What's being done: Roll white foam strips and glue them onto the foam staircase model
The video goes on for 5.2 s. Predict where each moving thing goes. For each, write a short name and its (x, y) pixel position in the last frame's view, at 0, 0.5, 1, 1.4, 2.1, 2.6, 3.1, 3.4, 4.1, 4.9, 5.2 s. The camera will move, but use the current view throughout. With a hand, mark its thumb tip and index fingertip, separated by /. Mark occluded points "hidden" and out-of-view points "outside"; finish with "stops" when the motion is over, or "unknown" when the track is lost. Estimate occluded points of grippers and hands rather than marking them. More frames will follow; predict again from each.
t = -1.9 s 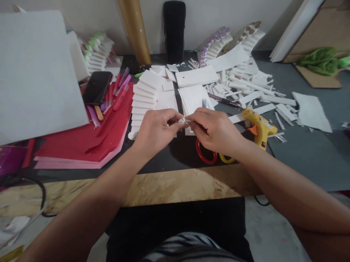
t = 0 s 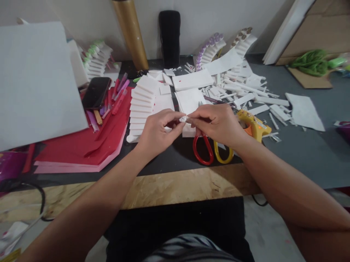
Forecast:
small white foam roll: (184, 119) (186, 120) (183, 118) (184, 119) (179, 114) (179, 114) (179, 113) (179, 114) (180, 114) stops
yellow hot glue gun: (255, 126) (255, 126) (255, 126) (255, 128) (249, 112) (261, 102) (222, 112) (221, 114) (222, 114) (225, 112) (243, 104)
left hand: (186, 124)/(188, 119) (191, 124)/(188, 120) (188, 122)/(185, 117) (188, 123)/(187, 118) (183, 117)/(180, 115) (182, 116)/(180, 113) (183, 116)/(180, 113) (184, 117)/(181, 114) stops
right hand: (186, 120)/(188, 125) (188, 118)/(193, 120) (243, 99)/(262, 117) (249, 140)/(265, 151) (236, 123)/(234, 120) (241, 110)/(236, 124) (210, 123)/(214, 137) (209, 124)/(213, 138) (208, 124)/(215, 138) (212, 122)/(217, 137) (239, 104)/(224, 118)

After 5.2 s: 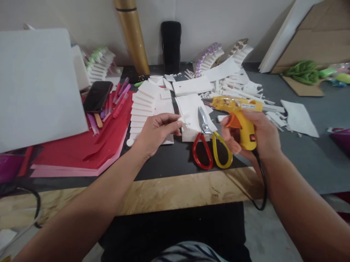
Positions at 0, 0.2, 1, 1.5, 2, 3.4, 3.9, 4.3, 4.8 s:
small white foam roll: (182, 120) (182, 120) (186, 123) (187, 122) (188, 122) (189, 124) stops
yellow hot glue gun: (241, 111) (254, 119) (255, 125) stops
left hand: (186, 124)/(182, 120) (185, 124)/(183, 120) (189, 126)/(187, 122) (189, 126)/(188, 124) (191, 126)/(190, 124) (192, 128)/(190, 127) (193, 127)/(189, 128) (193, 126)/(188, 129) (193, 128)/(186, 130)
right hand: (237, 111)/(223, 124) (257, 105)/(251, 125) (255, 127)/(258, 140) (196, 124)/(192, 123) (192, 123)/(190, 122) (195, 128)/(188, 126) (195, 129)/(187, 127) (196, 131)/(186, 127) (197, 132)/(187, 127)

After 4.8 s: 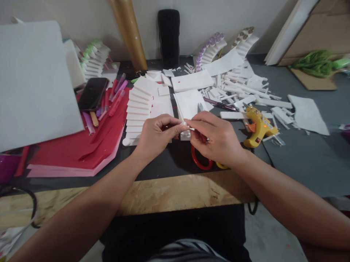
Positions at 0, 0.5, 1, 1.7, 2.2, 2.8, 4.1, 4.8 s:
left hand: (191, 127)/(184, 129) (191, 128)/(182, 129) (190, 125)/(179, 128) (187, 123)/(179, 126) (191, 126)/(183, 124) (195, 133)/(192, 122) (188, 128)/(191, 121) (184, 124)/(187, 118)
right hand: (195, 131)/(184, 126) (193, 130)/(185, 123) (191, 131)/(184, 117) (191, 132)/(180, 117) (191, 123)/(194, 124) (185, 127)/(195, 128) (208, 110)/(213, 119) (258, 137)/(266, 147)

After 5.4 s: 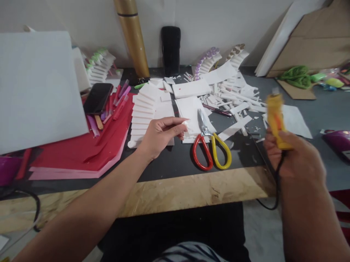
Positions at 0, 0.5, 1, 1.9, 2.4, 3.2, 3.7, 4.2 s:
small white foam roll: (186, 124) (181, 120) (178, 116) (181, 120) stops
yellow hot glue gun: (276, 116) (271, 103) (220, 105) (220, 117) (221, 117) (221, 116) (230, 113) (249, 130)
left hand: (188, 127)/(189, 121) (184, 122)/(184, 119) (181, 118)/(179, 116) (183, 122)/(183, 118) stops
right hand: (274, 136)/(274, 129) (256, 125)/(255, 113) (216, 115)/(213, 116) (210, 126)/(213, 137) (211, 127)/(217, 137) (211, 126)/(219, 139) (221, 120)/(219, 134) (253, 126)/(244, 134)

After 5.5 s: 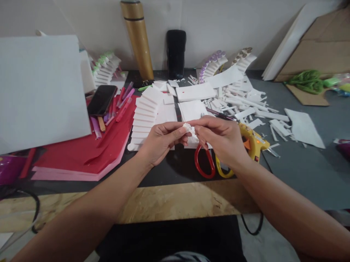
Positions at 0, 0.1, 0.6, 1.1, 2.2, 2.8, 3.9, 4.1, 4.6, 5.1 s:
left hand: (191, 129)/(191, 128) (191, 129)/(191, 130) (191, 130)/(191, 131) (192, 131)/(191, 133) (192, 134)/(189, 134) (190, 129)/(190, 129) (188, 131)/(191, 125) (190, 133)/(192, 124) (188, 135)/(193, 127) (188, 136)/(196, 129)
right hand: (196, 128)/(187, 125) (197, 128)/(187, 127) (198, 131)/(186, 130) (197, 135)/(186, 133) (198, 136)/(186, 135) (206, 132)/(191, 126) (194, 130)/(193, 129) (193, 131)/(192, 131) (193, 131)/(193, 130) (195, 132)/(195, 134)

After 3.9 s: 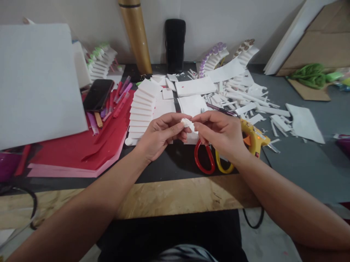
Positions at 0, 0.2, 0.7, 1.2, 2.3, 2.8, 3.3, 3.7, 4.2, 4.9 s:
left hand: (188, 125)/(191, 120) (190, 128)/(192, 118) (188, 130)/(193, 122) (188, 131)/(196, 124) (191, 130)/(192, 122) (187, 129)/(195, 122) (186, 130)/(197, 116) (193, 131)/(190, 116) (190, 129)/(192, 125) (190, 130)/(193, 125)
right hand: (194, 125)/(193, 124) (193, 126)/(192, 126) (193, 127)/(193, 125) (195, 127)/(195, 129) (194, 129)/(196, 128) (195, 130)/(195, 131) stops

